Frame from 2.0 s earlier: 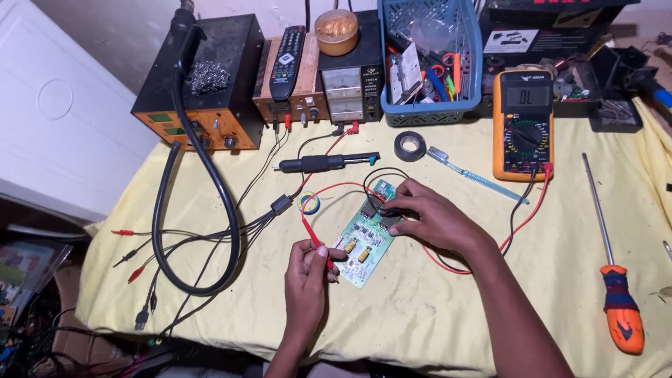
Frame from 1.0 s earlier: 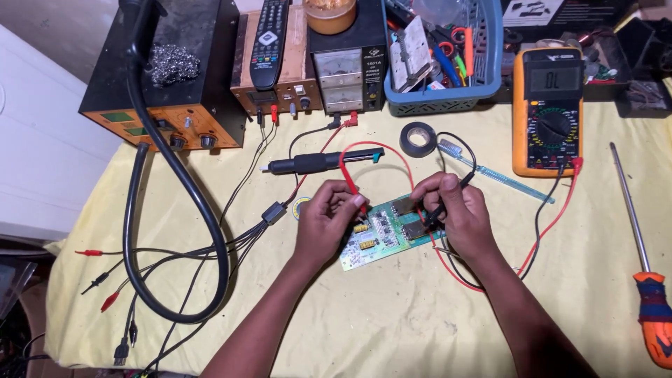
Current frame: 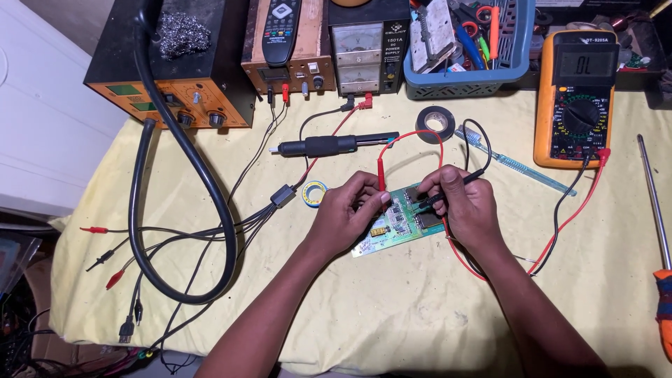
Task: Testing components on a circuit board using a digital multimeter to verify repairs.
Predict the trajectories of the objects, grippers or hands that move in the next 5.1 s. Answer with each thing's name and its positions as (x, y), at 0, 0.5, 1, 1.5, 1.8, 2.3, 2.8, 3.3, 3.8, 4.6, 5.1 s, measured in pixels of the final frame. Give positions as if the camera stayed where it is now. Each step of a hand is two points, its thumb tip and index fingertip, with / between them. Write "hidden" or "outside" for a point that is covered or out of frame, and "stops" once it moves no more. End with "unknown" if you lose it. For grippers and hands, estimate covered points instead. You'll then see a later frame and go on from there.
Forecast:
red multimeter probe: (382, 182) (385, 183) (386, 182) (387, 181) (386, 182) (386, 180) (387, 181) (386, 181) (373, 175) (330, 169) (322, 201)
black multimeter probe: (449, 189) (454, 188) (443, 192) (439, 196) (438, 196) (439, 195) (438, 195) (437, 195) (439, 200) (482, 165) (472, 171)
left hand: (386, 197)/(385, 190) (387, 199)/(389, 188) (387, 199)/(391, 188) (385, 198)/(391, 186) (386, 197)/(391, 186) (386, 197)/(392, 185) (385, 197)/(392, 185) (386, 196)/(391, 186) (379, 191)/(379, 185) (339, 178)/(339, 171) (330, 210)/(329, 205)
right hand: (448, 165)/(423, 188) (449, 164)/(427, 187) (411, 181)/(414, 199) (411, 186)/(417, 210) (411, 188)/(417, 211) (410, 188)/(416, 211) (409, 187)/(414, 212) (409, 188)/(414, 212) (415, 187)/(418, 214) (488, 150)/(459, 155) (474, 155)/(447, 161)

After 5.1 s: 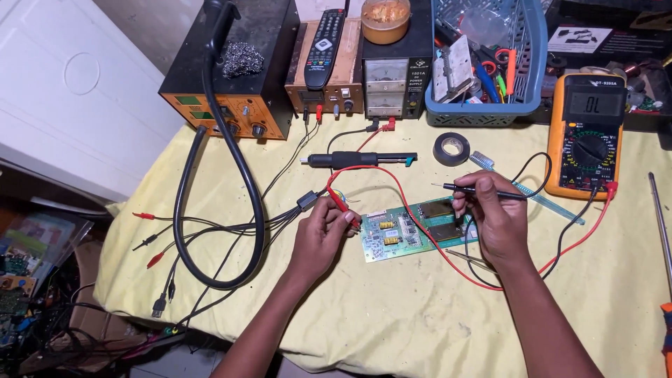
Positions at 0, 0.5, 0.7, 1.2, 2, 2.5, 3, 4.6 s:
black multimeter probe: (481, 191) (477, 193) (475, 193) (461, 207) (444, 212) stops
right hand: (483, 176)/(459, 181) (477, 175)/(454, 183) (473, 177)/(452, 184) (436, 196)/(435, 210) (421, 200)/(426, 226) stops

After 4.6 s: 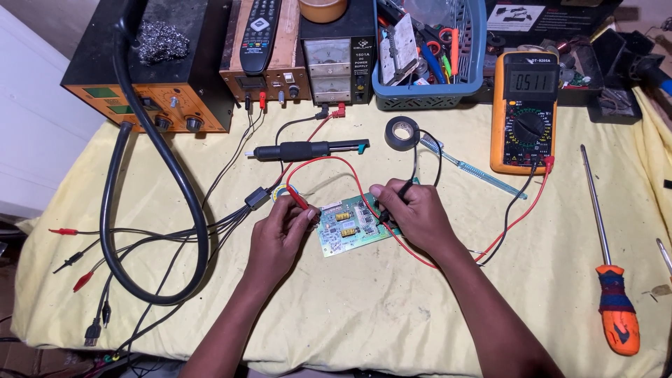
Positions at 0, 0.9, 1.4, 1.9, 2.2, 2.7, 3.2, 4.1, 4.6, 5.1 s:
black multimeter probe: (398, 197) (480, 216) (480, 216) (480, 216) (480, 216) (478, 215) (579, 215) (429, 289) (397, 267) (397, 261)

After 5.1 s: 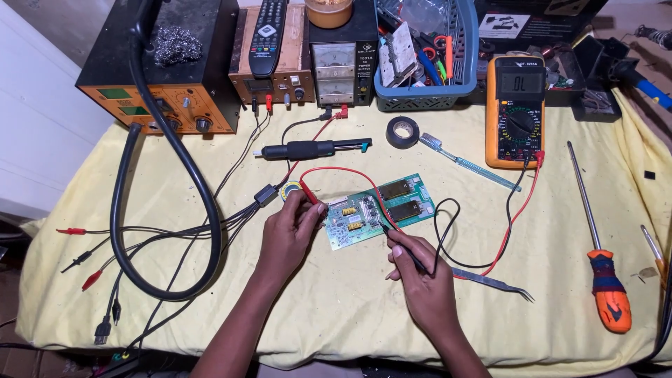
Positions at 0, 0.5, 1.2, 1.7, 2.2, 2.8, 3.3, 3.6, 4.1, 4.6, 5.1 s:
red multimeter probe: (310, 194) (311, 196) (311, 196) (312, 196) (312, 197) (346, 185) (354, 206) stops
left hand: (322, 208)/(314, 208) (321, 209)/(313, 209) (322, 209)/(312, 212) (322, 209)/(313, 212) (322, 210)/(313, 212) (358, 195)/(347, 200) (368, 216)/(352, 223) stops

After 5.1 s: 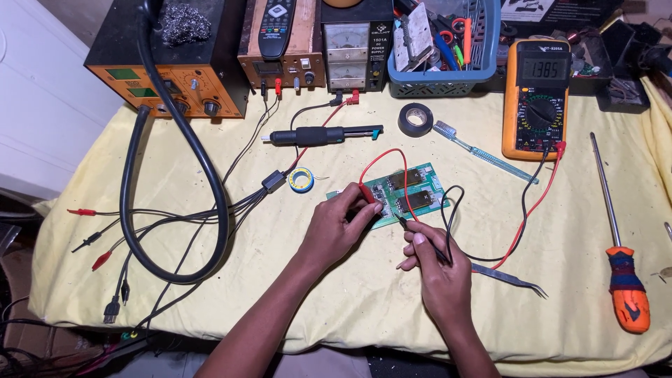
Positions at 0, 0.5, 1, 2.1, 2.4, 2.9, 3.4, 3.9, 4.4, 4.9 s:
red multimeter probe: (368, 194) (368, 194) (368, 195) (368, 194) (368, 194) (368, 194) (367, 194) (365, 193) (319, 195) (307, 188)
left hand: (378, 206)/(365, 211) (379, 206)/(368, 210) (379, 206)/(368, 209) (378, 205)/(366, 210) (379, 206)/(366, 210) (378, 205)/(366, 210) (378, 206)/(367, 209) (376, 204)/(365, 210) (330, 202)/(324, 208) (320, 194)/(317, 200)

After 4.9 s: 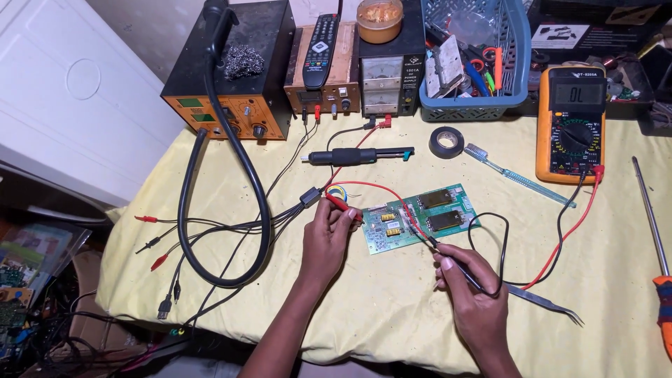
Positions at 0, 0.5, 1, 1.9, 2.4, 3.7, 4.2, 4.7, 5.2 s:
black multimeter probe: (458, 265) (455, 264) (499, 209) (492, 211) (505, 212) (493, 212) stops
right hand: (445, 260)/(437, 249) (445, 260)/(435, 248) (487, 202)/(483, 195) (484, 202)/(473, 202) (502, 199)/(486, 205) (481, 201)/(470, 201) stops

